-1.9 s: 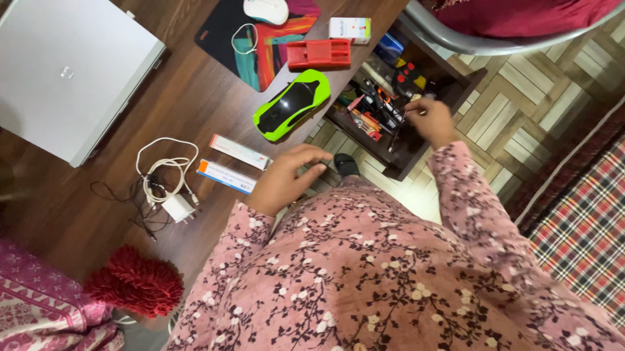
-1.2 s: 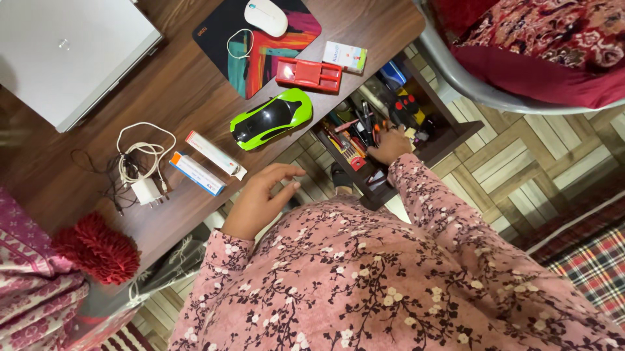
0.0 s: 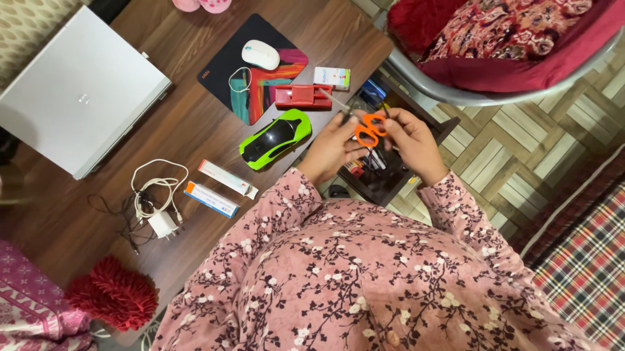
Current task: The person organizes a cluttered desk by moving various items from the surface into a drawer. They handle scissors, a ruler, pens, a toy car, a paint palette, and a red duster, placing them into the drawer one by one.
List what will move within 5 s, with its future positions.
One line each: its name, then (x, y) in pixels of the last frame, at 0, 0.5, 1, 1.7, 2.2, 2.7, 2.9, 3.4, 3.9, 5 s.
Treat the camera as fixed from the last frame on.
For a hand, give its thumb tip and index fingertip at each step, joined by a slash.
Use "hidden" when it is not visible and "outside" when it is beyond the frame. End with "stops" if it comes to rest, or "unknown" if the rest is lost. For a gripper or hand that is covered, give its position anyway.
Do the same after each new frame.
orange-handled scissors: (363, 123) (304, 163) (283, 168) (132, 268) (138, 250) (178, 144) (223, 31) outside hidden hidden
black USB cable: (355, 111) (364, 126) (286, 63) (135, 144) (135, 174) (138, 203) stops
left hand: (353, 121)/(359, 117) (307, 149)/(309, 152) (295, 150)/(302, 126) (129, 240)/(141, 243) (115, 248)/(128, 238) (180, 166)/(187, 160) (198, 154)/(207, 143) (182, 123)/(192, 115) (190, 133)/(198, 127) (281, 184)/(291, 181)
right hand: (389, 123)/(379, 119) (416, 84)/(406, 96) (322, 15)/(303, 31) (134, 147)/(130, 157) (145, 182)/(121, 166) (194, 137)/(190, 127) (228, 29)/(227, 19) outside outside (414, 120)/(416, 117)

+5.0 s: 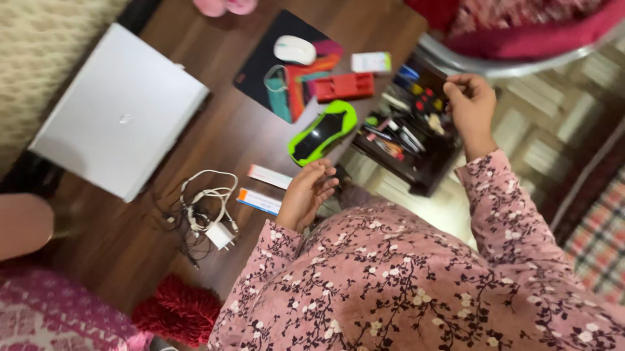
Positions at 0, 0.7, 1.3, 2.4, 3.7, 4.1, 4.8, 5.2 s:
green toy car: (322, 133) (322, 133) (322, 133) (322, 133) (229, 145) (220, 141) stops
blue, white and orange box: (259, 202) (259, 202) (259, 202) (259, 202) (225, 183) (221, 178) stops
white and red box: (270, 176) (270, 176) (270, 176) (270, 176) (227, 169) (222, 164) stops
white charger with cable: (211, 214) (211, 214) (211, 214) (211, 214) (200, 216) (195, 209) stops
small yellow packet: (436, 124) (436, 124) hidden (247, 131) (178, 171) stops
small black pouch: hidden hidden hidden (257, 113) (198, 118) stops
left hand: (319, 169)/(327, 164) (341, 156)/(347, 151) (345, 158)/(347, 153) (307, 196)/(310, 191) (278, 185)/(252, 162) (330, 171)/(307, 133) (330, 171)/(311, 131) (332, 171)/(311, 131)
right hand: (448, 88)/(451, 84) (471, 105)/(465, 95) (429, 123)/(430, 112) (270, 142)/(249, 106) (342, 153)/(338, 137) (426, 118)/(427, 102) (414, 131)/(414, 106) (423, 122)/(422, 105)

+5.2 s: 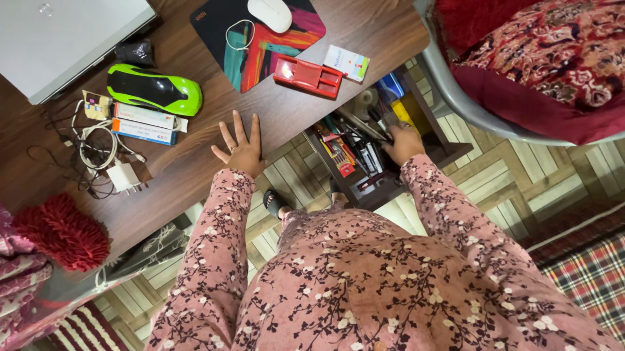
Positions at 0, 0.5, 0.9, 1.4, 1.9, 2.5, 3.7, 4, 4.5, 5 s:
black remote control with red buttons: hidden hidden hidden (207, 80) (149, 53) (173, 46) stops
clear ruler and red-capped tube: (365, 125) (377, 138) (299, 178) (111, 195) (49, 253) (164, 104) (237, 55) stops
blue pencil case: (390, 88) (390, 88) (390, 88) (390, 88) (390, 88) (390, 88) (395, 90) (390, 87) (395, 130) (288, 86)
left hand: (265, 166)/(257, 116) (261, 164)/(255, 114) (244, 150)/(244, 120) (85, 204)/(88, 197) (26, 273)/(36, 262) (136, 149)/(131, 131) (286, 148)/(235, 122) stops
right hand: (384, 146)/(391, 128) (415, 145)/(421, 146) (366, 164)/(371, 171) (158, 90)/(170, 98) (126, 93)/(94, 69) (227, 149)/(237, 117) (388, 115)/(407, 88) (382, 108)/(400, 92) (414, 137)/(409, 138) (316, 97)/(313, 97)

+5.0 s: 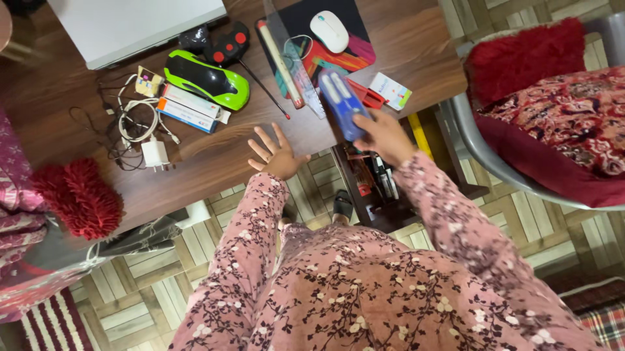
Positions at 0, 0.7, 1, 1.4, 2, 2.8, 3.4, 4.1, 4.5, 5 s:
blue pencil case: (343, 103) (295, 52) stops
clear tape roll: (382, 133) (382, 133) (382, 133) (384, 145) (418, 56) hidden hidden hidden hidden hidden
red plastic compartment tray: (367, 95) (367, 95) (367, 95) (367, 95) (367, 95) (370, 16) (356, 32) stops
bunch of markers and pens: (384, 180) (384, 180) (384, 180) (384, 180) (384, 180) (384, 180) (384, 180) (385, 163) (395, 166) (393, 165)
right hand: (357, 117)/(352, 116) (367, 165)/(368, 164) (387, 156)/(401, 134) (379, 160)/(389, 135) (407, 70)/(430, 45) (361, 33)/(382, 25) (382, 149)/(390, 146) (383, 155)/(386, 150) (398, 152)/(408, 155) (382, 191)/(410, 172)

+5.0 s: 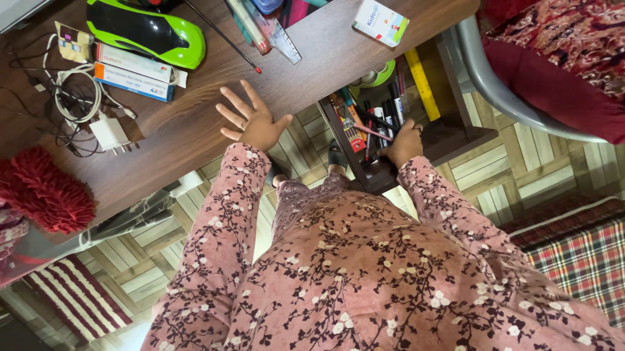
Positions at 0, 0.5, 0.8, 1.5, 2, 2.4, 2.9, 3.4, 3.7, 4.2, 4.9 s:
bunch of markers and pens: (387, 121) (380, 118) (386, 119) (417, 120) (183, 91) (90, 113) (166, 123) (139, 122) (147, 120) stops
left hand: (293, 118)/(241, 82) (293, 118)/(242, 82) (294, 119)/(241, 82) (290, 122)/(245, 85) (200, 212)/(194, 172) (98, 189)/(87, 179) (167, 156)/(161, 146) (162, 127)/(135, 120) (159, 134)/(121, 124) (269, 150)/(263, 102) (262, 136)/(269, 87)
right hand: (375, 151)/(407, 127) (366, 146)/(388, 125) (384, 136)/(401, 122) (399, 131)/(398, 135) (213, 79)/(214, 88) (120, 100)/(127, 105) (174, 148)/(183, 147) (147, 153)/(141, 121) (182, 143)/(180, 121) (379, 139)/(384, 134) (353, 79)/(351, 75)

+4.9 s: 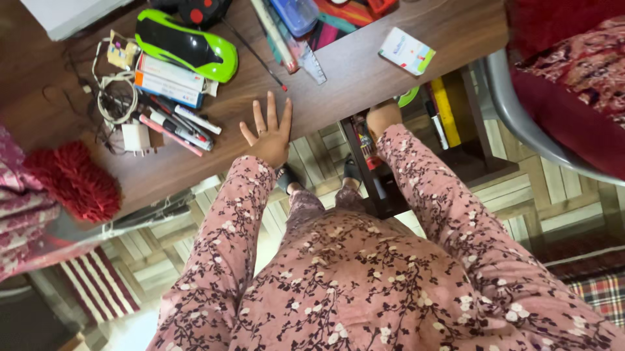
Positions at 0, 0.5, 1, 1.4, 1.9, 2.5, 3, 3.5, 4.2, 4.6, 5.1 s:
yellow pencil box with pens: (367, 146) (365, 143) (367, 142) (367, 140) (364, 139) (384, 151) (307, 170) (136, 201) (96, 149) (56, 169) (69, 173)
left hand: (279, 147)/(289, 101) (282, 147)/(288, 101) (286, 145)/(289, 100) (284, 145)/(288, 99) (285, 146)/(287, 99) (284, 144)/(287, 96) (281, 147)/(257, 113) (160, 204)/(153, 192) (128, 150)/(107, 145) (132, 180)/(75, 168) (204, 189)/(185, 155)
right hand: (371, 98)/(370, 94) (374, 139)/(386, 122) (376, 142)/(383, 127) (374, 137)/(382, 127) (359, 129)/(374, 118) (386, 151)/(389, 150) (316, 160)/(323, 161) (148, 186)/(161, 181) (122, 149)/(122, 123) (94, 166)/(66, 137) (319, 141)/(325, 132)

